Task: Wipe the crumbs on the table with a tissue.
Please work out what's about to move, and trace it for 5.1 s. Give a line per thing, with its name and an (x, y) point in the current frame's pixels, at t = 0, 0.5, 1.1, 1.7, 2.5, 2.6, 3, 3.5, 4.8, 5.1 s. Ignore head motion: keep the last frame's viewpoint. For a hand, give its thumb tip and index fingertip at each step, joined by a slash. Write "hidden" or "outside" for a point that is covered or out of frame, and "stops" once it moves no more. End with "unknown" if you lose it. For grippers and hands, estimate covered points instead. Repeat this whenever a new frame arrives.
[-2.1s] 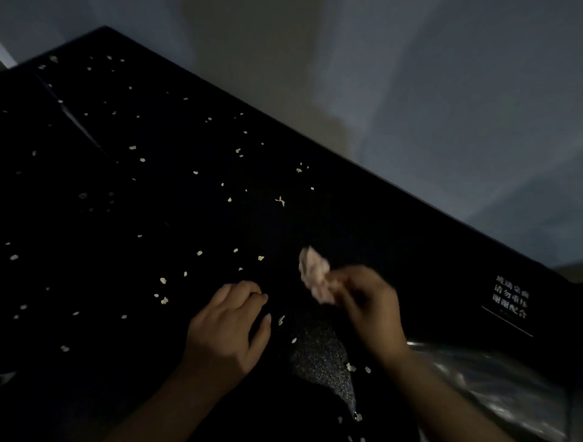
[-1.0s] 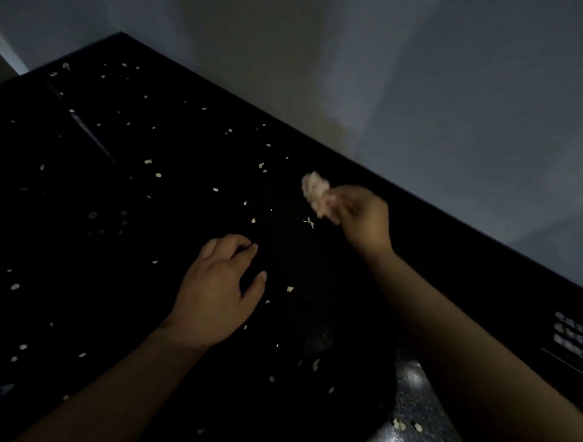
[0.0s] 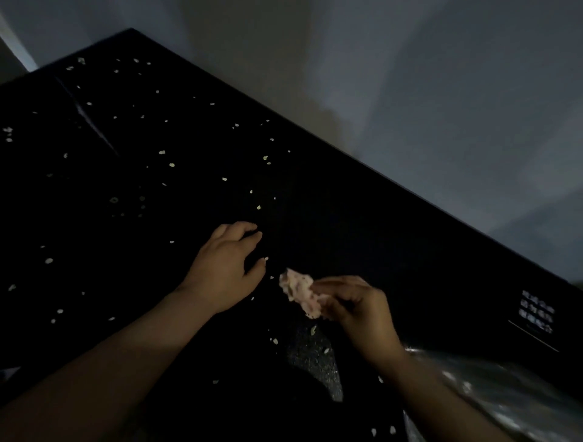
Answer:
crumpled pinkish tissue: (302, 293) (293, 270) (229, 232) (312, 354) outside outside (225, 424) (184, 383) (266, 363) (338, 377)
left hand: (267, 256)/(260, 232) (240, 363)/(236, 330) (231, 361)/(233, 325) (233, 364)/(233, 326) outside outside outside/(108, 433) outside/(127, 423) outside/(198, 401) outside/(200, 403)
right hand: (324, 300)/(311, 289) (314, 278)/(303, 269) (245, 228)/(234, 220) (335, 353)/(325, 349) outside outside outside (176, 401)/(183, 389) (268, 370)/(271, 360) (335, 391)/(341, 387)

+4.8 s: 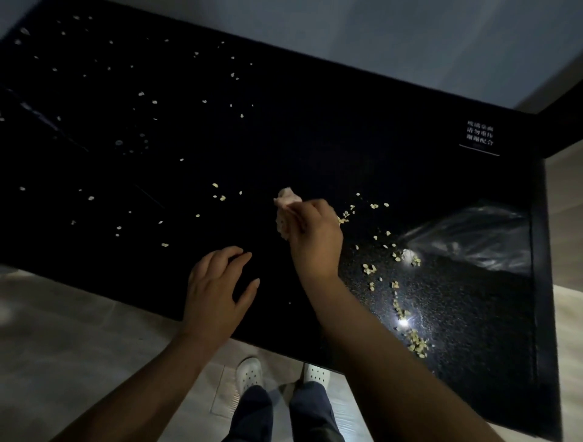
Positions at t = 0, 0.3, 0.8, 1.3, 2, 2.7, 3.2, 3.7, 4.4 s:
crumpled pinkish tissue: (286, 211) (341, 210) (320, 236) (249, 204) (227, 88) (65, 51) (40, 16) outside (58, 1)
left hand: (256, 280)/(246, 257) (258, 282)/(248, 256) (234, 287)/(232, 261) (147, 270)/(159, 249) (130, 142)/(143, 140) outside/(5, 93) outside (2, 49)/(3, 45) (8, 56)/(8, 48)
right hand: (289, 213)/(289, 208) (341, 218)/(345, 218) (330, 237)/(332, 230) (259, 203)/(258, 194) (236, 82)/(232, 76) (73, 46)/(65, 38) (45, 6)/(45, 6) outside (59, 2)/(52, 1)

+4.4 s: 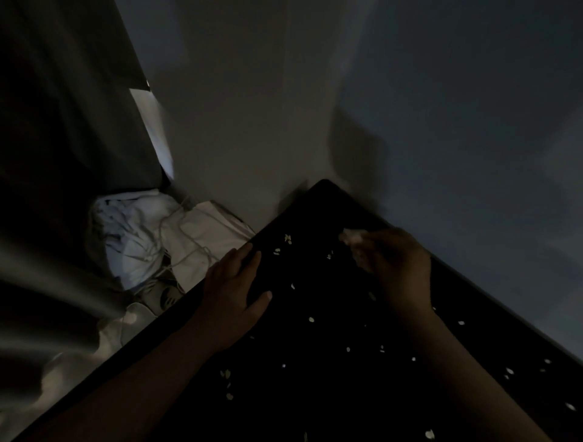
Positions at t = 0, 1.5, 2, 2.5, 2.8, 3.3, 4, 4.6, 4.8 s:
crumpled pinkish tissue: (358, 246) (333, 187) (337, 282) (364, 238) (383, 307) (402, 304) (431, 345) (473, 357) (551, 344)
left hand: (270, 291)/(261, 251) (237, 278)/(234, 254) (237, 278)/(231, 253) (279, 282)/(269, 244) (309, 303)/(293, 251) (377, 345)/(352, 271) (387, 358)/(353, 274) (452, 393)/(418, 298) (456, 400)/(416, 302)
right hand: (359, 245)/(353, 245) (338, 178)/(338, 190) (353, 287)/(344, 285) (378, 246)/(376, 242) (396, 306)/(392, 308) (418, 316)/(414, 308) (452, 354)/(444, 344) (489, 368)/(490, 357) (567, 348)/(574, 344)

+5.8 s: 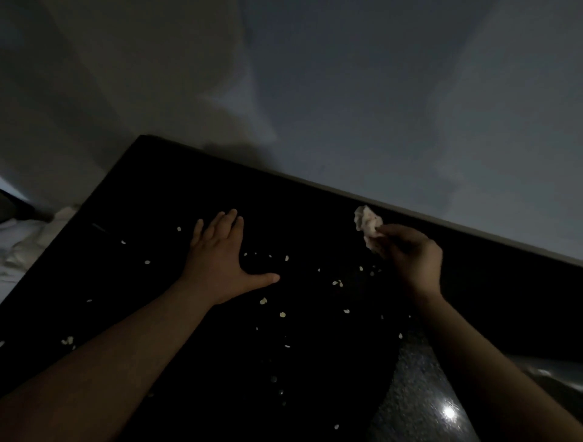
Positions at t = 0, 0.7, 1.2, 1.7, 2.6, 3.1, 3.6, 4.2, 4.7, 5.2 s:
crumpled pinkish tissue: (370, 228) (390, 317) (346, 263) (300, 355) (265, 296) (234, 269) (234, 216) (198, 282) (167, 255) (162, 227)
left hand: (279, 277)/(241, 212) (264, 363)/(243, 286) (240, 383)/(222, 307) (225, 378)/(211, 308) (206, 380)/(198, 322) (159, 368)/(159, 327) (151, 358)/(156, 325) (152, 363)/(155, 324) (133, 346)/(136, 310) (93, 324)/(84, 288)
right hand: (378, 239)/(379, 233) (389, 337)/(394, 323) (356, 262)/(354, 254) (321, 363)/(310, 354) (277, 292)/(270, 286) (244, 283)/(236, 272) (243, 211)/(239, 208) (208, 278)/(197, 274) (185, 263)/(174, 257) (169, 226)/(166, 220)

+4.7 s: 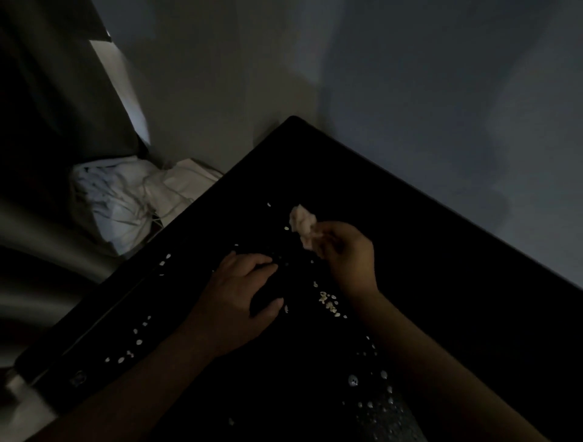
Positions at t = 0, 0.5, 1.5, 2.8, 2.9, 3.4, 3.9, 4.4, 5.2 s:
crumpled pinkish tissue: (306, 228) (305, 202) (235, 261) (146, 278) (151, 313) (236, 180) (132, 267) (123, 279) (27, 374)
left hand: (281, 296)/(277, 266) (244, 266)/(232, 232) (166, 257)/(168, 231) (115, 304)/(124, 268) (112, 302)/(121, 270) (116, 300)/(122, 264) (84, 305)/(101, 280) (35, 328)/(56, 320) outside
right hand: (318, 239)/(312, 231) (313, 203)/(311, 197) (255, 269)/(238, 265) (172, 282)/(152, 287) (177, 313)/(157, 318) (231, 169)/(235, 175) (137, 273)/(130, 271) (135, 281)/(122, 278) (30, 381)/(32, 379)

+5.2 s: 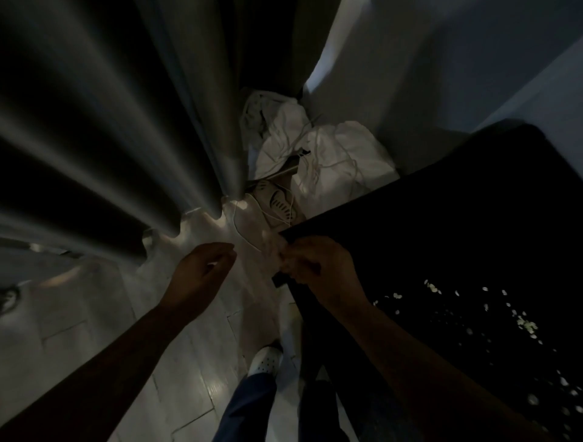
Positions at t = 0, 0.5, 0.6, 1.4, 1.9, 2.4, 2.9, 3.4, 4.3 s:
crumpled pinkish tissue: (284, 255) (308, 248) (310, 254) (373, 281) (439, 248) (445, 340) (473, 264) (528, 284) (538, 335)
left hand: (231, 250)/(233, 242) (261, 247)/(262, 233) (273, 242)/(272, 223) (341, 259)/(334, 235) (381, 282)/(374, 249) (403, 288)/(390, 256) (405, 299)/(393, 263) (464, 311)/(456, 260) (469, 316)/(459, 258)
right hand: (287, 261)/(285, 260) (319, 248)/(318, 245) (322, 262)/(323, 258) (393, 286)/(385, 286) (457, 247)/(445, 244) (473, 345)/(458, 337) (488, 277)/(484, 271) (541, 290)/(541, 284) (546, 353)/(552, 348)

